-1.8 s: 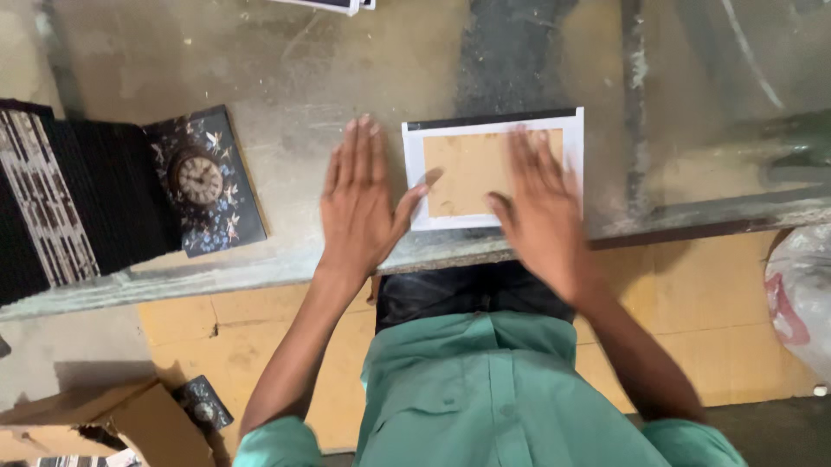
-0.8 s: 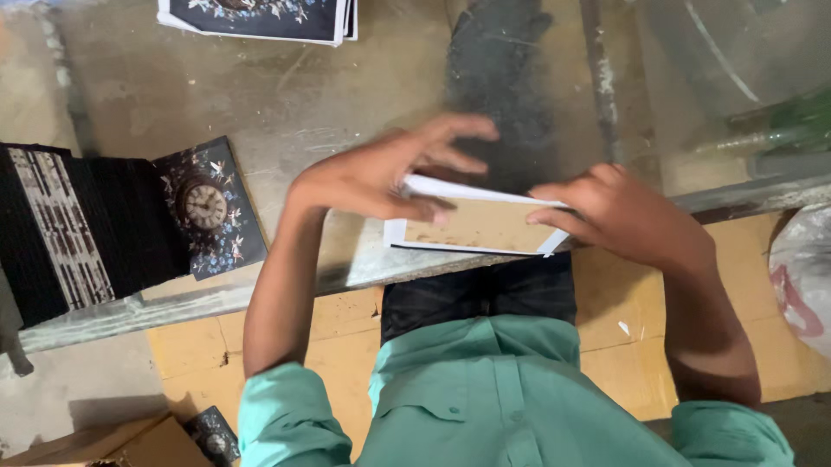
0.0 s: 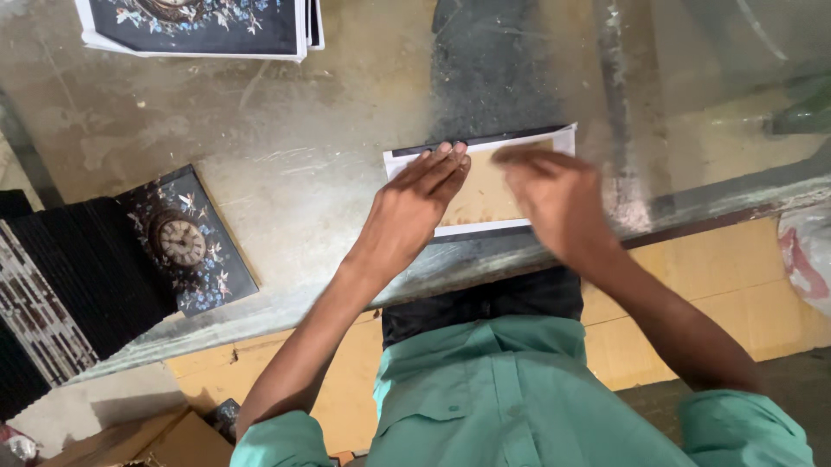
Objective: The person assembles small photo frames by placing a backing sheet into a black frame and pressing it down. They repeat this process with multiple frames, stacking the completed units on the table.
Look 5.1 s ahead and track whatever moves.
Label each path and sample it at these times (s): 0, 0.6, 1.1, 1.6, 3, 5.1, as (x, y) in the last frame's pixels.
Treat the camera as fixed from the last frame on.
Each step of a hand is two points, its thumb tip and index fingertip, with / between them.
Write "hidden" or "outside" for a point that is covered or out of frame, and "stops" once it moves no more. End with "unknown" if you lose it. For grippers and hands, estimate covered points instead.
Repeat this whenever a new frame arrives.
cardboard cover wrapped in black clock-print paper: (483, 185) (476, 187) (484, 184) (508, 206) (477, 210) (458, 214)
left hand: (438, 195)/(464, 159) (520, 232)/(491, 142) (427, 186)/(403, 134) (460, 232)/(452, 227) (429, 141)/(446, 152) (521, 63)/(546, 5)
right hand: (504, 172)/(493, 144) (502, 209)/(570, 124) (447, 237)/(456, 179) (545, 212)/(593, 142) (529, 154)/(512, 137) (466, 187)/(587, 99)

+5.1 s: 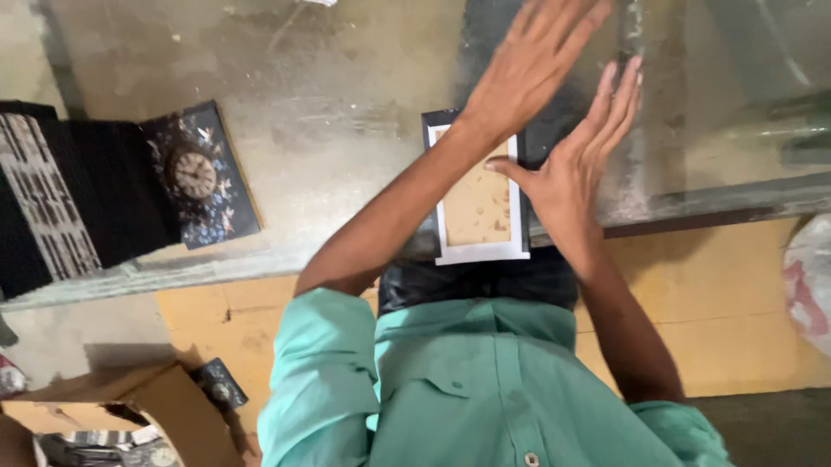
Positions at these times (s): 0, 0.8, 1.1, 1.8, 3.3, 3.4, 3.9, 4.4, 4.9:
cardboard cover wrapped in black clock-print paper: (476, 188) (562, 92) (574, 147) (522, 199) (477, 209) (474, 207) (455, 202) (481, 199) (239, 210)
left hand: (554, 46)/outside (466, 136)/(469, 99) (471, 204)/(473, 169) (466, 169)/(490, 162) (476, 116)/(499, 80) (505, 103)/(535, 62) (544, 86)/(574, 37) (503, 161)/(486, 132) (283, 233)/(235, 204)
right hand: (487, 162)/(616, 80) (536, 234)/(640, 168) (546, 218)/(560, 204) (619, 161)/(585, 190) (481, 219)/(479, 169) (480, 215)/(484, 167) (457, 207)/(565, 132) (452, 264)/(552, 180) (510, 209)/(571, 165)

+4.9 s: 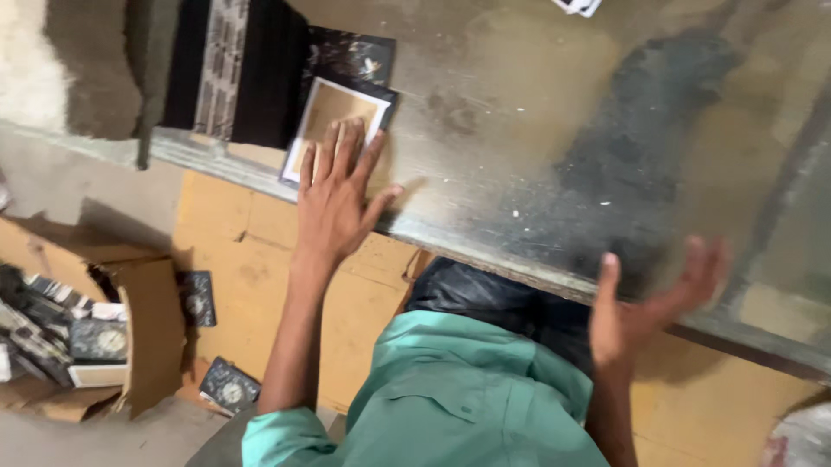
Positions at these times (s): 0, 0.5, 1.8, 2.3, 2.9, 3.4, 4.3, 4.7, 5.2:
cardboard cover wrapped in black clock-print paper: (338, 136) (336, 106) stops
cardboard cover wrapped in black clock-print paper: hidden outside outside hidden (616, 279) (661, 204) (640, 206) (653, 229) (678, 185)
left hand: (386, 177)/(360, 129) (547, 24)/outside outside outside (530, 238)/(607, 225) (576, 183)/(612, 160) (577, 221)/(595, 158) (554, 178)/(558, 129) (543, 230)/(564, 201)
right hand: (609, 261)/(698, 249) (601, 278)/(654, 264) (628, 288)/(658, 279) (612, 278)/(734, 253) (614, 282)/(620, 246) (650, 215)/(646, 180) (564, 233)/(623, 181) (543, 235)/(659, 185) (602, 265)/(612, 232)

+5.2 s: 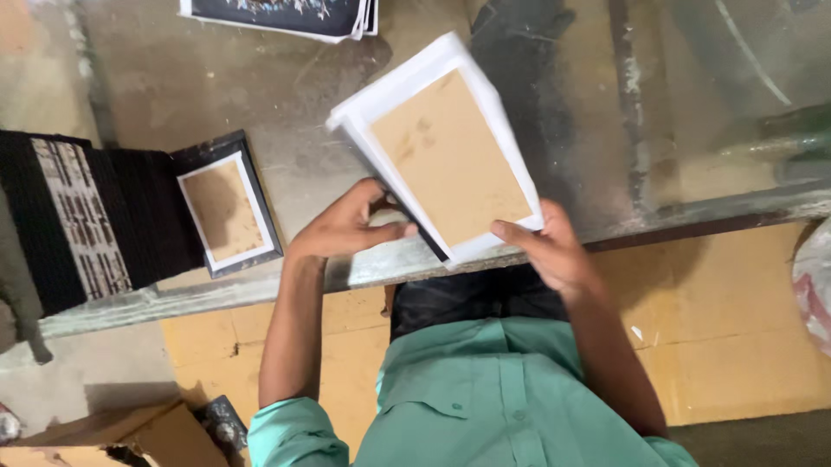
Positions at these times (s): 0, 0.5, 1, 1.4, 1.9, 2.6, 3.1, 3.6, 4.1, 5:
cardboard cover wrapped in black clock-print paper: (441, 156) (473, 214) (479, 190) (480, 187) (472, 182) (480, 196) (486, 179) (501, 206) (502, 205) (504, 212)
left hand: (418, 230)/(427, 195) (420, 219)/(458, 176) (436, 195)/(454, 157) (437, 201)/(456, 167) (438, 197)/(450, 155) (409, 213)/(361, 167) (467, 169)/(434, 188) (441, 136)/(477, 132) (449, 138)/(476, 159) (476, 157)/(482, 148)
right hand: (493, 229)/(493, 195) (528, 213)/(522, 176) (519, 168)/(508, 151) (468, 206)/(470, 153) (472, 215)/(503, 145) (491, 231)/(559, 161) (504, 212)/(626, 169) (545, 139)/(527, 148) (555, 126)/(536, 141) (534, 145)/(534, 137)

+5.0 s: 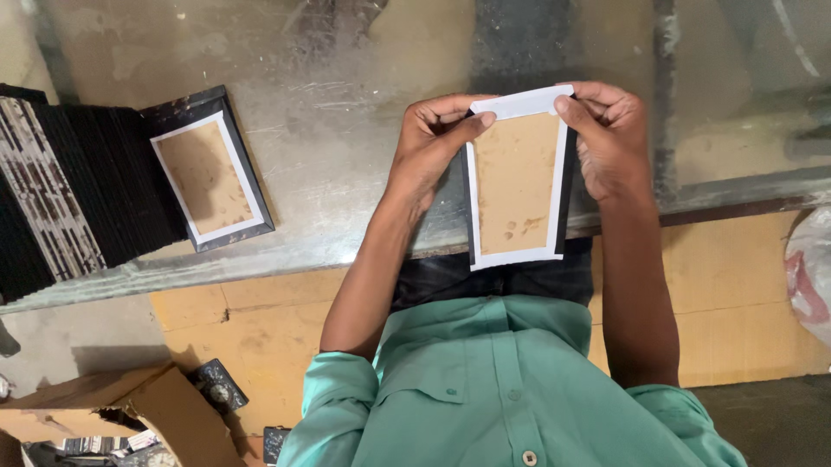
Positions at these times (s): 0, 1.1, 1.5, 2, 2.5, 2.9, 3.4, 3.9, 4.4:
cardboard cover wrapped in black clock-print paper: (517, 180) (516, 179) (488, 181) (495, 182) (480, 185) (480, 183) (483, 185) (486, 186) (481, 175)
left hand: (491, 117)/(498, 106) (455, 141)/(481, 118) (455, 121)/(463, 86) (487, 171)/(497, 121) unknown
right hand: (558, 103)/(559, 92) (562, 99)/(561, 87) (534, 121)/(535, 115) (502, 199)/(507, 111) (485, 188)/(507, 137) (481, 193)/(561, 125) (471, 219)/(525, 125) (468, 233)/(520, 131) (452, 218)/(513, 128)

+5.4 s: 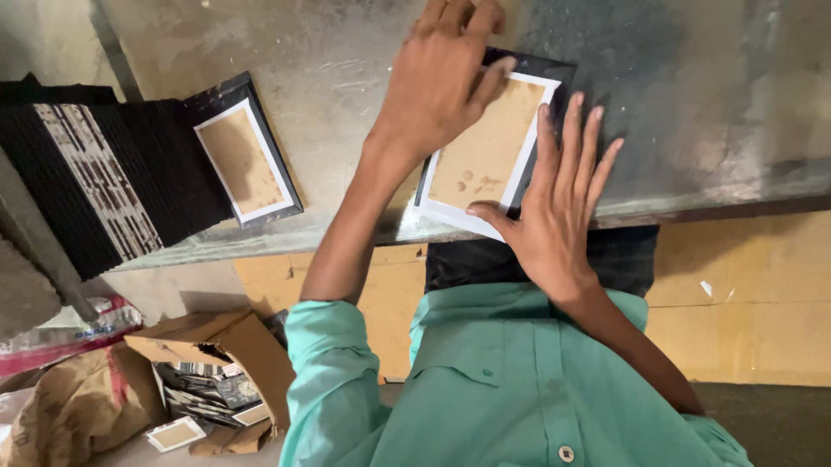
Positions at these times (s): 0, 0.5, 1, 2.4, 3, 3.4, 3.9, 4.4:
cardboard cover wrapped in black clock-print paper: (491, 145) (587, 51) (521, 162) (500, 155) (501, 158) (504, 158) (494, 157) (435, 133)
left hand: (506, 58)/(488, 20) (449, 160)/(445, 155) (472, 148)/(489, 136) (476, 136)/(467, 48) (481, 123)/(494, 74) (540, 33)/outside (607, 6)/outside (416, 160)/(409, 131)
right hand: (462, 204)/(550, 109) (609, 181)/(722, 138) (624, 131)/(593, 126) (539, 86)/(538, 72) (510, 159)/(501, 86) (510, 157)/(534, 92) (495, 155)/(631, 58) (520, 192)/(659, 127)

